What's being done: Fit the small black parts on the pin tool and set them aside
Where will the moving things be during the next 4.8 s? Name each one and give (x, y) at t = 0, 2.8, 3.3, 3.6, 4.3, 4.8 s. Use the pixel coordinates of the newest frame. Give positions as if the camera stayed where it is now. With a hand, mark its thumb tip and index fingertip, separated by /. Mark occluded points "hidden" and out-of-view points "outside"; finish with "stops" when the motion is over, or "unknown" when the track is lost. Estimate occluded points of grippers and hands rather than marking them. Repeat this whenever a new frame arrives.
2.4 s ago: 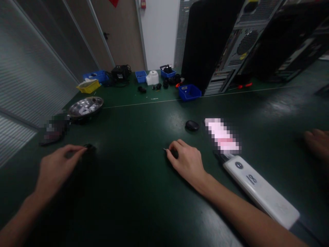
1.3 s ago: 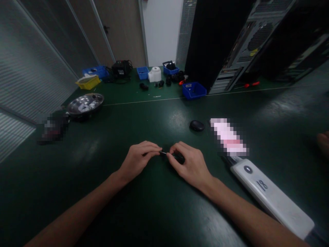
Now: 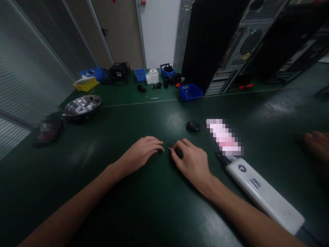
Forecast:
right hand: (174, 150)/(176, 151) (172, 150)/(173, 152) (172, 150)/(174, 152) (172, 150)/(174, 152) (171, 150)/(172, 153) (168, 155)/(170, 156)

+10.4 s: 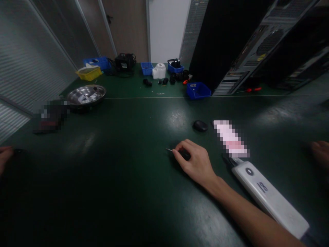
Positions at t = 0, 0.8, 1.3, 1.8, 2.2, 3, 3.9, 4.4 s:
right hand: (176, 151)/(177, 153) (175, 151)/(177, 153) (176, 151)/(177, 153) (175, 152)/(177, 154) (174, 154)/(176, 155) (172, 157)/(172, 158) (172, 155)/(173, 156) (176, 151)/(177, 153)

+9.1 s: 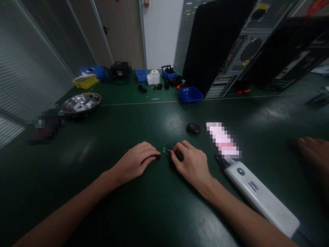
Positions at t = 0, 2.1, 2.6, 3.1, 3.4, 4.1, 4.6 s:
small black part: hidden hidden hidden (79, 146) (160, 153) (159, 153) (161, 156)
right hand: (173, 152)/(175, 154) (172, 151)/(174, 154) (172, 151)/(174, 154) (171, 152)/(173, 154) (171, 152)/(174, 153) (169, 155)/(170, 156) (167, 156)/(168, 157)

